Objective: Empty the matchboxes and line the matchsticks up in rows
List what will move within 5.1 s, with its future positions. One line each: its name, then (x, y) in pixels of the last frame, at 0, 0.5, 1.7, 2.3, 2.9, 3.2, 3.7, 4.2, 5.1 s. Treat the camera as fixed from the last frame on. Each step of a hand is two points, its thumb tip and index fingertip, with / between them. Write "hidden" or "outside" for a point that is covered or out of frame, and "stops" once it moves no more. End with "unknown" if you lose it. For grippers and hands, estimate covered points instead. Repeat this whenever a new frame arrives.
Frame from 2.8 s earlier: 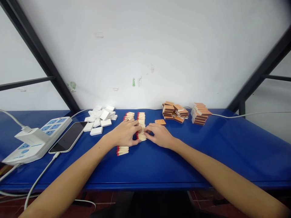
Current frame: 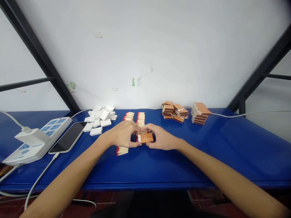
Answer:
orange matchbox sleeve: (146, 138) (145, 139) (181, 105) (178, 105) stops
white matchbox tray: (139, 138) (138, 140) (141, 138) (140, 130) (109, 110) (107, 110) (120, 119) (118, 122) hidden
red-tipped matchstick: hidden hidden hidden (142, 151) (144, 158) (142, 146) (142, 146) hidden hidden
left hand: (140, 144)/(136, 139) (138, 145)/(136, 139) (137, 143)/(135, 137) (133, 134)/(132, 131) (111, 112)/(104, 114) (111, 115)/(104, 114) (116, 112)/(112, 113) (117, 118)/(117, 116) (122, 116)/(121, 116)
right hand: (148, 144)/(142, 134) (145, 146)/(141, 138) (179, 106)/(179, 103) (190, 102)/(188, 100) (148, 159)/(146, 158) (144, 147)/(144, 150) (179, 122)/(181, 124) (192, 121)/(203, 111) (192, 128)/(196, 117)

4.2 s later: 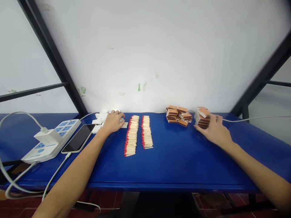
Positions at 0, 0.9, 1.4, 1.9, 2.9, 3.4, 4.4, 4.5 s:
orange matchbox sleeve: hidden (202, 121) (177, 125) (175, 124) (149, 123) (150, 120) (150, 124) (151, 125)
orange matchbox sleeve: hidden (200, 132) hidden hidden (192, 137) stops
orange matchbox sleeve: hidden (200, 129) hidden hidden (188, 132) stops
orange matchbox: hidden (201, 127) hidden hidden (182, 130) stops
orange matchbox: hidden (201, 124) hidden hidden (180, 127) stops
left hand: (124, 120)/(124, 118) (129, 119)/(128, 119) (134, 120)/(133, 120) (134, 121)/(135, 122) (143, 126)/(147, 123) (147, 124)/(147, 119) (144, 127)/(144, 122) (143, 127)/(143, 122)
right hand: (196, 124)/(206, 115) (196, 132)/(199, 121) (180, 132)/(175, 124) (174, 126)/(173, 125) (151, 126)/(153, 117) (151, 127)/(149, 117) (152, 127)/(147, 124) (153, 127)/(148, 124)

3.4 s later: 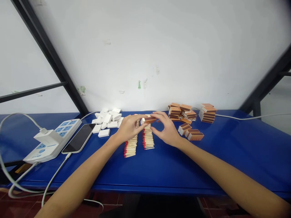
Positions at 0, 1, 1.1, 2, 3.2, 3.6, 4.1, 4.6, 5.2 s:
orange matchbox sleeve: (150, 120) (151, 124) (152, 124) (156, 124) (175, 105) stops
white matchbox tray: (143, 121) (145, 123) (145, 124) (147, 125) (147, 122) (136, 112) (115, 113) hidden hidden
orange matchbox sleeve: (196, 137) (196, 137) (196, 137) (196, 137) (196, 137) (194, 138) (190, 139) (159, 125) (164, 129)
white matchbox tray: hidden hidden hidden hidden hidden hidden (183, 137) (156, 123) hidden
left hand: (147, 124)/(147, 118) (144, 126)/(144, 121) (144, 126)/(144, 121) (143, 126)/(144, 122) (144, 124)/(143, 120) (133, 116)/(131, 112) (118, 116)/(113, 112) (146, 130)/(147, 127) (145, 132)/(145, 130)
right hand: (152, 127)/(149, 116) (154, 127)/(148, 123) (154, 127)/(149, 123) (160, 125)/(154, 123) (174, 104)/(175, 103) (191, 127)/(187, 126) (189, 139)/(186, 139) (163, 123)/(163, 123) (166, 126)/(162, 123)

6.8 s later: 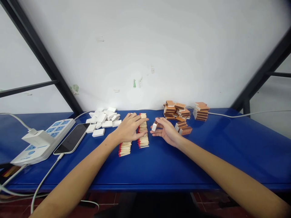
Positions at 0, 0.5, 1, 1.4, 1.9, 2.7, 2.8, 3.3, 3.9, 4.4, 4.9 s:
orange matchbox sleeve: (156, 125) (153, 123) (151, 120) (151, 123) (151, 126) (145, 121) (145, 122) (145, 126) (152, 124) (180, 104) (180, 104)
white matchbox tray: (154, 128) (146, 124) (145, 123) (152, 118) (148, 126) (139, 121) (139, 122) (139, 126) (143, 126) (143, 126) (142, 122)
left hand: (146, 132)/(148, 121) (148, 130)/(149, 120) (149, 128)/(143, 122) (150, 132)/(143, 128) (148, 130)/(153, 122) (144, 125)/(145, 117) (143, 125)/(144, 120) (140, 128)/(142, 125) (139, 128)/(141, 125) (139, 128)/(141, 125) (139, 125)/(141, 121)
right hand: (155, 119)/(158, 122) (152, 129)/(151, 118) (151, 128)/(148, 123) (148, 129)/(148, 124) (152, 130)/(147, 122) (147, 124)/(148, 119) (146, 125)/(148, 119) (146, 129)/(145, 124) (153, 127)/(151, 123) (178, 105)/(180, 104) (177, 105)/(177, 102)

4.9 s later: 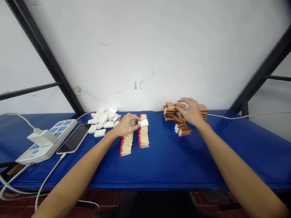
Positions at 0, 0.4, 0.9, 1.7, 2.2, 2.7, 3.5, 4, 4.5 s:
white matchbox tray: (143, 123) (126, 110) (115, 112) hidden hidden hidden hidden hidden hidden
orange matchbox sleeve: (185, 131) (185, 131) (185, 131) (184, 133) (184, 135) (154, 119) (145, 110) (146, 114) (146, 116)
left hand: (140, 125)/(141, 122) (125, 114)/(125, 111) (116, 114)/(114, 109) (129, 113)/(130, 115) unknown
right hand: (177, 106)/(177, 104) (163, 120)/(162, 117) (148, 134)/(144, 129) (169, 124)/(163, 120) (186, 135)/(185, 133) (157, 121)/(154, 120) (148, 113)/(144, 112) (149, 113)/(144, 114) (147, 121)/(145, 117)

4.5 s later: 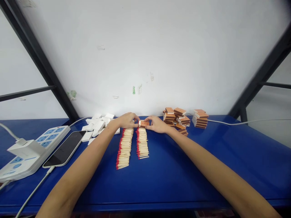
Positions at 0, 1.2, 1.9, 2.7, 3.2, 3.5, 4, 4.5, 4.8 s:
orange matchbox sleeve: (145, 123) (151, 120) (168, 99) (187, 104) hidden hidden hidden hidden hidden
white matchbox tray: (140, 123) (141, 125) (136, 115) (100, 123) hidden hidden hidden hidden hidden
orange matchbox: (184, 133) (184, 133) (184, 133) (184, 133) (184, 133) (184, 133) (171, 136) (166, 134) (166, 134)
orange matchbox: (181, 132) (181, 132) (181, 132) (181, 132) (181, 132) (181, 132) (171, 131) (160, 120) (151, 115)
left hand: (138, 125)/(140, 123) (136, 126)/(138, 124) (132, 118)/(132, 115) (104, 119)/(102, 117) (117, 100)/(112, 105) (127, 102)/(126, 107) (130, 107)/(134, 108) (137, 113)/(141, 113) (137, 115)/(140, 115)
right hand: (146, 127)/(144, 123) (152, 122)/(152, 121) (166, 99)/(169, 99) (183, 103)/(188, 105) (184, 97)/(184, 98) (179, 128)/(176, 124) (170, 137)/(166, 131) (158, 123)/(155, 122) (149, 115)/(147, 113)

